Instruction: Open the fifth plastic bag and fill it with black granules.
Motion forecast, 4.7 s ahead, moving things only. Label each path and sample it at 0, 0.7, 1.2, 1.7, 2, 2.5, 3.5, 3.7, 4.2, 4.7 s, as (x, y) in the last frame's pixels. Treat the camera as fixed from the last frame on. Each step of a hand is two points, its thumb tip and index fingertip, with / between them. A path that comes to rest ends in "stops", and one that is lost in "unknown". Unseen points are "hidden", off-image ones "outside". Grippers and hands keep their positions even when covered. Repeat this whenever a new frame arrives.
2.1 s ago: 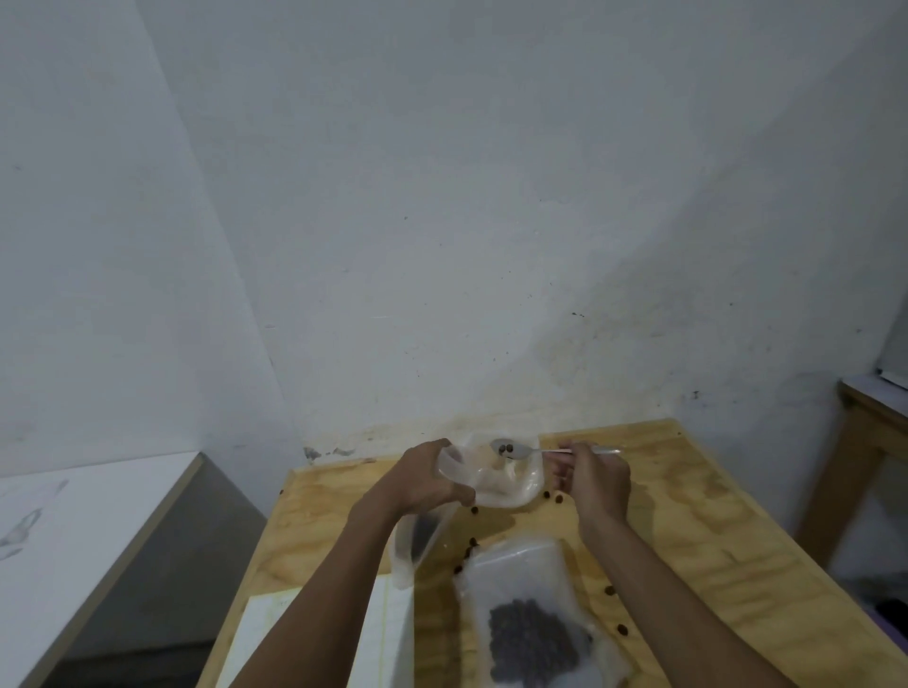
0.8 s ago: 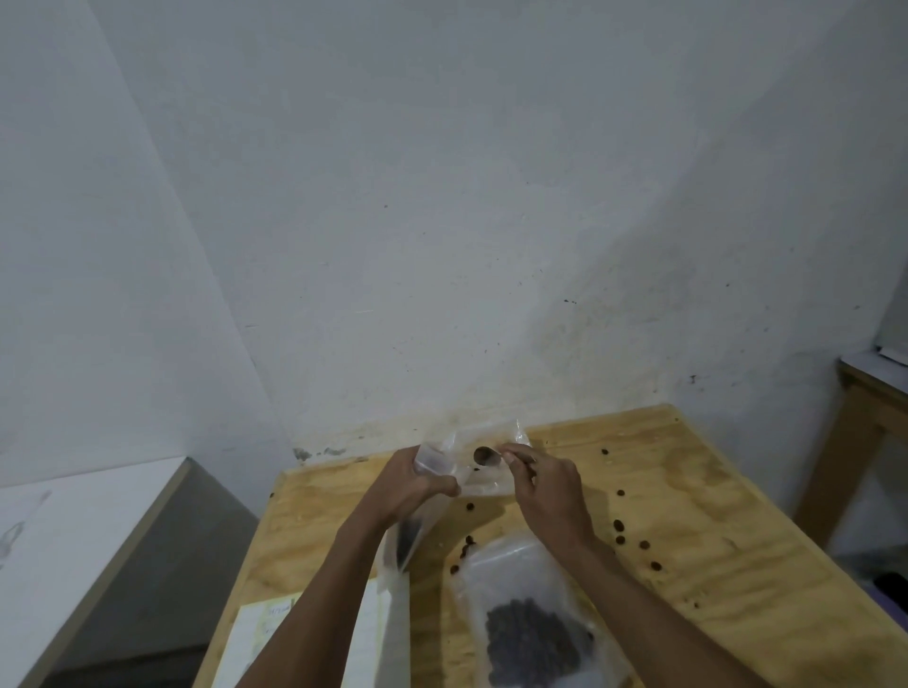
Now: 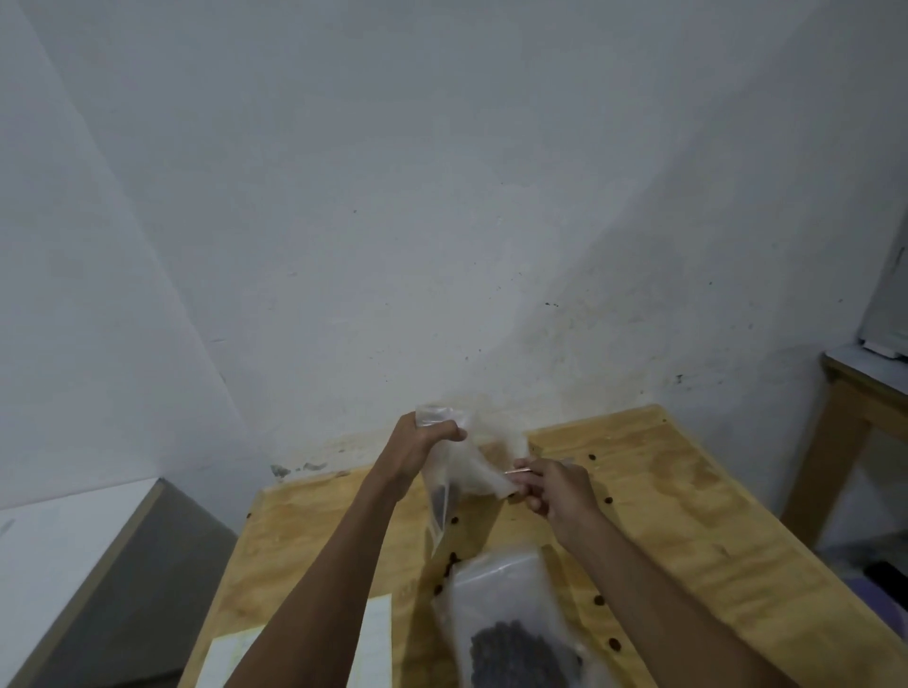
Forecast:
metal spoon: (521, 471) (527, 453) (476, 437) (514, 455) (518, 446) (555, 457) hidden hidden (551, 479) (551, 479)
clear pouch of black granules: (444, 485) (417, 531) (421, 543) (410, 516) (411, 511) (412, 512) (442, 503) (452, 541) (465, 618) (452, 599)
left hand: (465, 436)/(463, 441) (466, 494)/(447, 457) (473, 486)/(433, 429) (438, 458)/(398, 415) (441, 453)/(402, 412) (442, 451)/(399, 409) (408, 403)/(348, 365) (411, 434)/(366, 417) (435, 494)/(430, 482) (400, 491)/(400, 472)
right hand: (529, 472)/(515, 471) (552, 457)/(536, 455) (491, 420)/(478, 432) (522, 443)/(517, 446) (535, 437)/(528, 440) (566, 458)/(563, 456) (456, 401)/(462, 373) (460, 433)/(455, 408) (445, 485)/(447, 480) (468, 481)/(436, 461)

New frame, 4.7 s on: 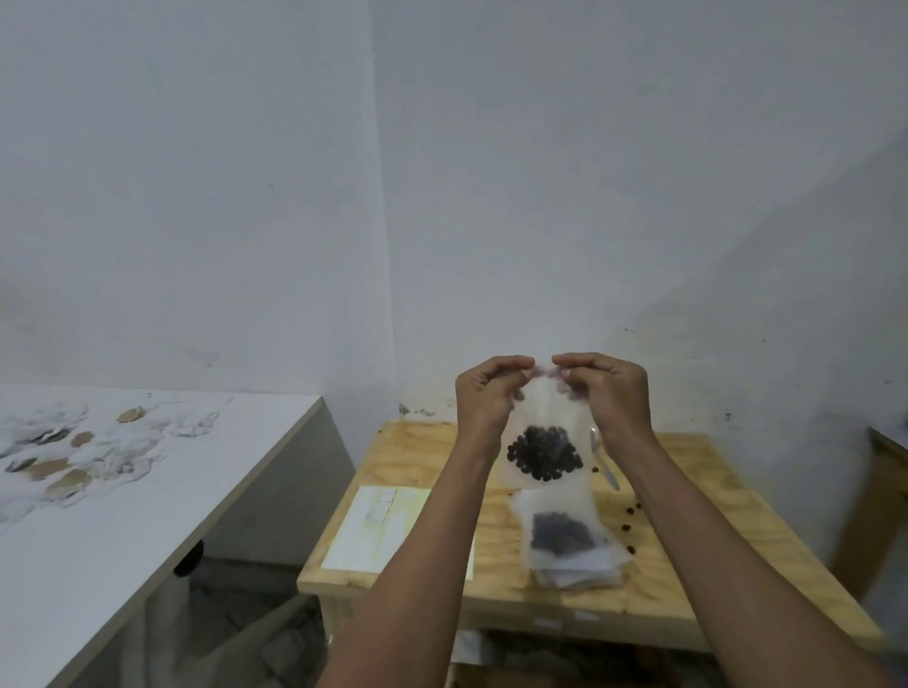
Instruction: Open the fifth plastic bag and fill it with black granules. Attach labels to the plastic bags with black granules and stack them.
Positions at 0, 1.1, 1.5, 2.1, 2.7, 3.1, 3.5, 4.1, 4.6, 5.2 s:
clear pouch of black granules: (546, 436) (501, 445) (483, 446) (486, 445) (495, 448) (511, 451) (510, 449) (428, 433) (407, 447) (406, 452)
small white label: hidden hidden hidden hidden (493, 427) (506, 431) (507, 432) (429, 420) (408, 439) (409, 441)
left hand: (531, 375)/(532, 366) (465, 398)/(473, 387) (380, 475)/(374, 463) (380, 481)/(375, 469) (485, 431)/(471, 405) (507, 435)/(487, 417) (501, 438)/(502, 423) (417, 437)/(413, 424) (394, 448)/(390, 437) (547, 492)/(515, 489)
right hand: (567, 379)/(555, 360) (516, 406)/(512, 380) (503, 415)/(499, 392) (504, 418)/(501, 399) (516, 415)/(512, 398) (509, 432)/(520, 397) (512, 433)/(514, 399) (442, 437)/(446, 418) (426, 451)/(428, 439) (568, 463)/(577, 461)

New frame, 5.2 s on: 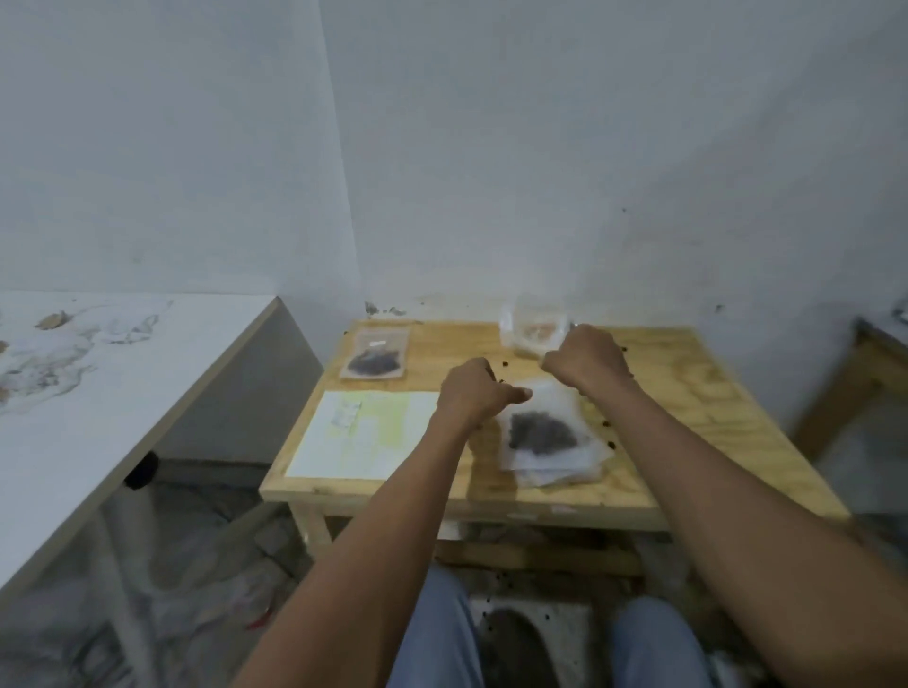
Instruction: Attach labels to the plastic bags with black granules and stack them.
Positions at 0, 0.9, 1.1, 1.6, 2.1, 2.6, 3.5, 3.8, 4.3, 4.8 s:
clear pouch of black granules: (541, 426) (500, 339) (462, 335) (436, 354) (440, 361) (450, 357) (380, 351) (379, 350) stops
small white label: hidden hidden hidden hidden (426, 338) (449, 339) (376, 341) stops
left hand: (529, 392)/(493, 389) (441, 326)/(424, 330) (343, 377)/(333, 363) (339, 404)/(333, 388) (420, 342)/(395, 324) (444, 341)/(440, 333) (367, 346)/(358, 337) (364, 345)/(358, 339) (522, 389)/(492, 394) (541, 410)/(514, 408)
right hand: (553, 360)/(562, 359) (507, 329)/(510, 307) (467, 327)/(470, 305) (437, 343)/(440, 323) (453, 348)/(445, 328) (456, 336)/(460, 324) (382, 352)/(393, 341) (385, 349)/(395, 339) (548, 367)/(552, 371) (566, 416)/(564, 408)

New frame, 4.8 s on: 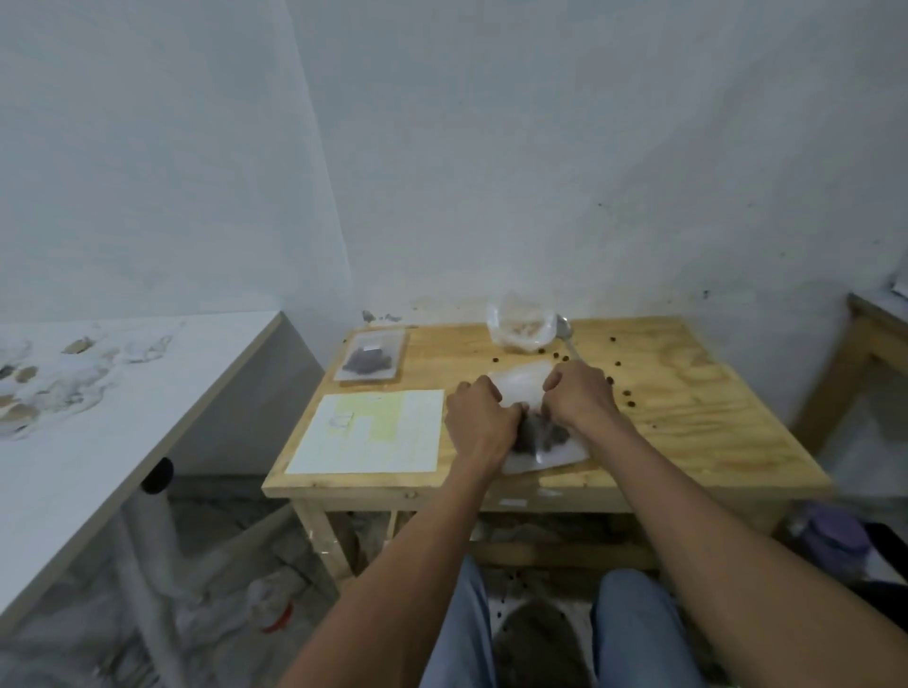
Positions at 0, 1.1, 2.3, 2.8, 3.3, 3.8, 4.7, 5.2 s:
clear pouch of black granules: (536, 420) (419, 363) (430, 365) (371, 341) (365, 345) (353, 349) stops
clear pouch of black granules: hidden (539, 416) (539, 416) (539, 416) (539, 416) (539, 416) (444, 359) (408, 377)
small white label: hidden hidden (425, 354) (370, 326) (364, 337) (366, 339) hidden hidden
left hand: (523, 399)/(498, 398) (335, 413)/(323, 394) (422, 354)/(421, 344) (368, 336)/(357, 324) (353, 345)/(351, 342) (498, 381)/(471, 387) (368, 362)/(356, 358) (331, 414)/(321, 398)
right hand: (548, 403)/(547, 396) (427, 351)/(423, 334) (444, 351)/(439, 339) (386, 344)/(393, 325) (371, 348)/(386, 336) (524, 360)/(534, 355) (448, 336)/(445, 327) (415, 356)/(403, 346)

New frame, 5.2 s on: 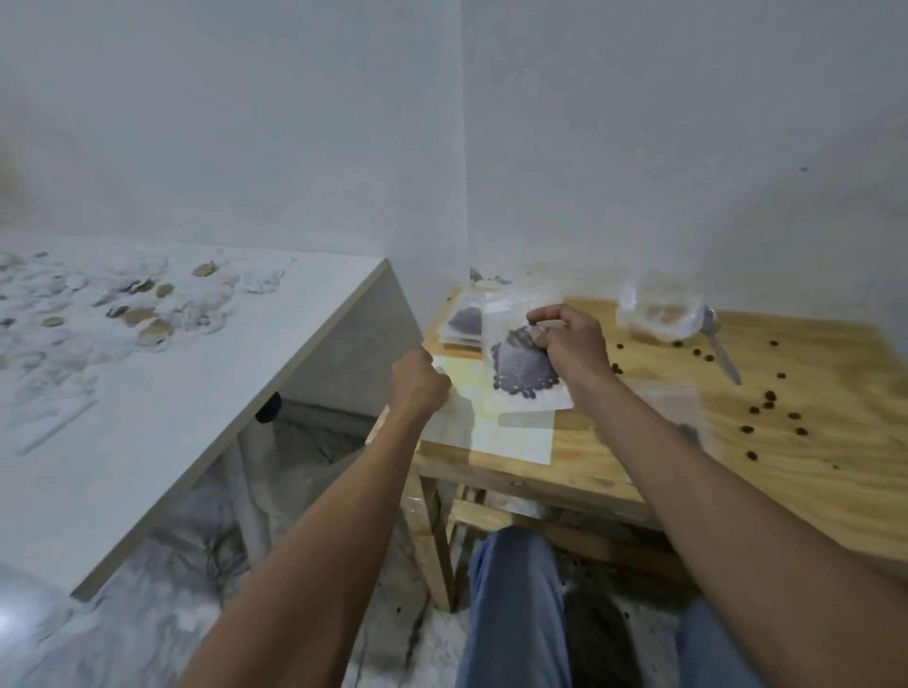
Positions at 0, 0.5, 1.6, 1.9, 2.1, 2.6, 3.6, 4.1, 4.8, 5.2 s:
clear pouch of black granules: (524, 352) (534, 351) (505, 318) (474, 320) (478, 318) (481, 310) stops
clear pouch of black granules: (671, 423) (671, 423) (671, 423) (671, 423) (671, 423) (671, 423) (594, 344) (570, 353) (573, 363) (536, 323)
small white label: hidden (527, 339) (498, 296) (472, 301) (476, 300) (480, 302) (480, 302) (480, 302) (480, 302) hidden
small white label: hidden hidden hidden hidden hidden hidden hidden (508, 346) (570, 344) (535, 309)
left hand: (437, 378)/(427, 359) (515, 331)/(513, 327) (492, 320)/(483, 296) (466, 307)/(456, 302) (464, 307)/(459, 305) (626, 368)/(600, 365) (480, 366)/(459, 351) (493, 345)/(481, 328) (561, 340)/(560, 333) (485, 306)/(473, 292)
right hand: (539, 332)/(529, 319) (537, 328)/(537, 321) (513, 302)/(521, 293) (480, 316)/(489, 309) (484, 310)/(493, 309) (640, 362)/(654, 360) (612, 324)/(614, 310) (585, 337)/(588, 324) (574, 337)/(584, 330) (548, 319)/(549, 300)

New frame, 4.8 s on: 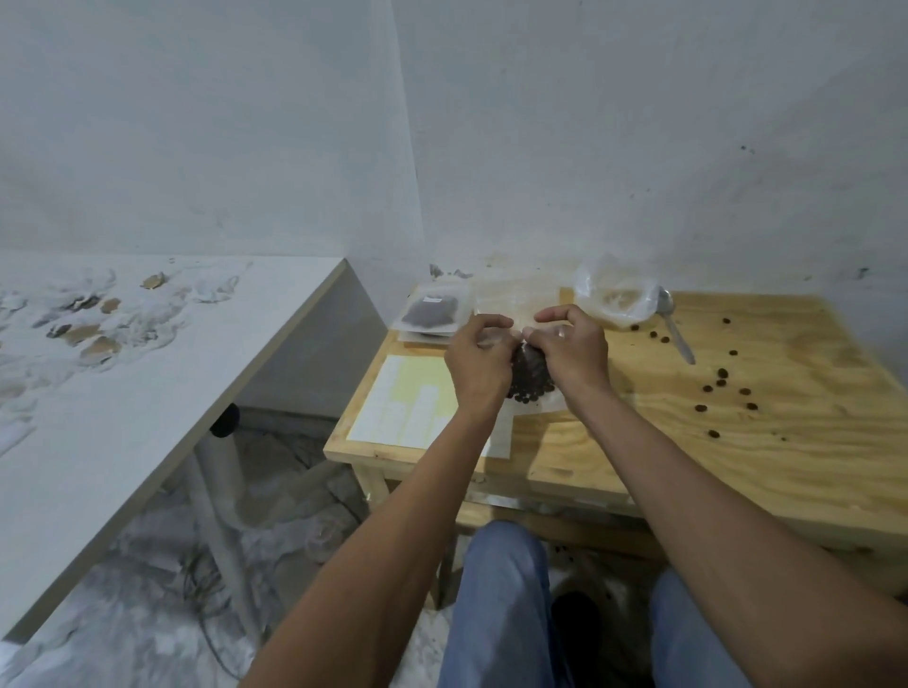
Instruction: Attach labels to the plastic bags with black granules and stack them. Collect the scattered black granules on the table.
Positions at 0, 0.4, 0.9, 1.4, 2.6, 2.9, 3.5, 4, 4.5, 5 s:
clear pouch of black granules: (526, 355) (490, 317) (431, 303) stops
small white label: (522, 336) (488, 303) (437, 289) stops
left hand: (513, 332)/(512, 326) (437, 303)/(425, 289) (401, 331)/(378, 315) (408, 336)/(399, 319) (593, 395)/(541, 332) stops
right hand: (526, 328)/(535, 320) (501, 312)/(502, 292) (447, 293)/(452, 279) (502, 291)/(498, 288) (587, 341)/(585, 347) (610, 336)/(593, 340) (568, 355)/(582, 359) (619, 333)/(601, 339) (588, 346)/(592, 358) (590, 340)/(586, 346)

